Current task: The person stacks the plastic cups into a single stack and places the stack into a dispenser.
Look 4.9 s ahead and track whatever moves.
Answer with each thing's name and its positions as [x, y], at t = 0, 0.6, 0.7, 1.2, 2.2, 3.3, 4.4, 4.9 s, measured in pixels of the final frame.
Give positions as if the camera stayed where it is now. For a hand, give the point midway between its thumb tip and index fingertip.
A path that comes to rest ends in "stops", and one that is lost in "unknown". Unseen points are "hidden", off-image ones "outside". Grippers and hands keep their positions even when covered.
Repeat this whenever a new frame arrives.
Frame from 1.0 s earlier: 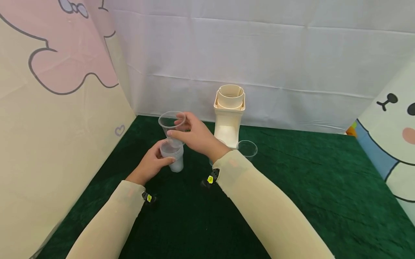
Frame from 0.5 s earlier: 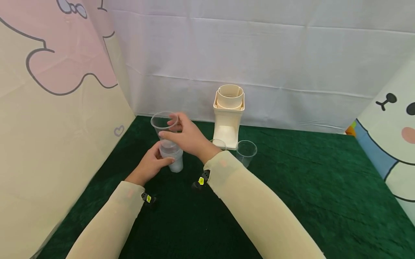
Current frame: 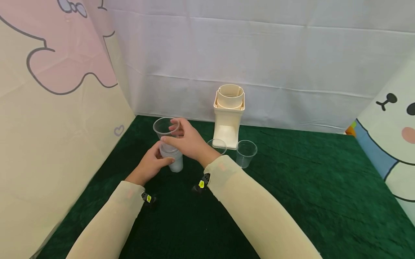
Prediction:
clear plastic cup: [168, 134] [171, 138] [171, 139] [172, 142] [172, 149] hidden hidden hidden
right hand: [166, 129] [169, 133] [169, 135] [170, 138] [177, 141] [196, 140] [247, 143] [252, 140]

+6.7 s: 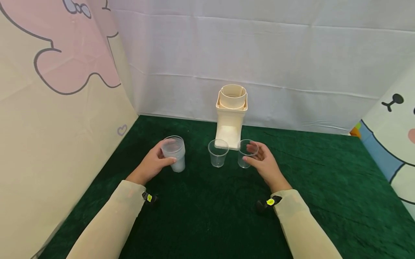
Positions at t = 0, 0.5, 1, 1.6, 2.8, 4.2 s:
clear plastic cup: [246, 153] [247, 151] [247, 149] [246, 144] [208, 139] [191, 136]
right hand: [246, 149] [246, 147] [247, 145] [245, 140] [208, 136] [189, 129]

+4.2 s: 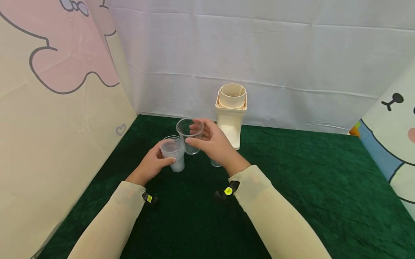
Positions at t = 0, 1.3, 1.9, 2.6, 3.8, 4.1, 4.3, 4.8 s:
clear plastic cup: [191, 136] [169, 131] [169, 135] [171, 140] [173, 150] [174, 149] hidden hidden
right hand: [188, 129] [168, 124] [167, 129] [169, 134] [174, 141] [177, 141] [180, 140] [191, 141]

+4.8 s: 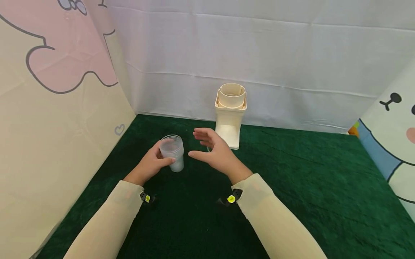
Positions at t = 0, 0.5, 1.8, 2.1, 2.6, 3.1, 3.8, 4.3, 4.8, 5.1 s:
clear plastic cup: [218, 150] [218, 150] [218, 150] [218, 150] [218, 152] [218, 152] [214, 146] [208, 141] [202, 138] [198, 136]
right hand: [191, 141] [210, 140] [218, 141] [215, 145] [214, 148] [215, 148] [211, 142] [205, 138] [198, 134] [193, 132]

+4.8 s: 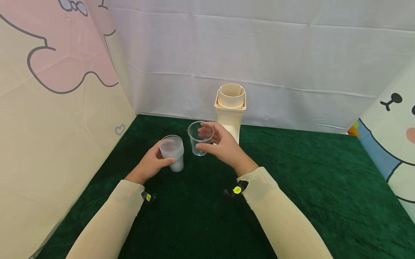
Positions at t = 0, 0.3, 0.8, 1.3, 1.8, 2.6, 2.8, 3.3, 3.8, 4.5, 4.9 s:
clear plastic cup: [200, 138] [196, 137] [186, 131] [175, 128] [170, 133] [168, 133] [168, 134] [170, 139] [171, 143] [171, 148] hidden
right hand: [197, 134] [192, 132] [182, 125] [172, 123] [167, 127] [165, 128] [165, 129] [167, 134] [168, 140] [173, 145] [174, 145]

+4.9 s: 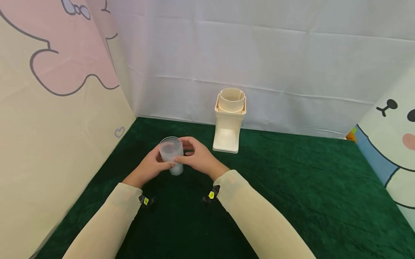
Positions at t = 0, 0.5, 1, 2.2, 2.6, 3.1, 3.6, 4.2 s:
stack of clear plastic cups: [172, 155] [172, 156] [172, 155] [189, 152] [207, 147] [225, 131] [234, 106] [241, 82]
left hand: [172, 153] [167, 152] [163, 153] [180, 149] [199, 141] [217, 123] [227, 95] [235, 70]
right hand: [174, 148] [174, 151] [174, 150] [191, 147] [210, 142] [229, 124] [239, 97] [244, 71]

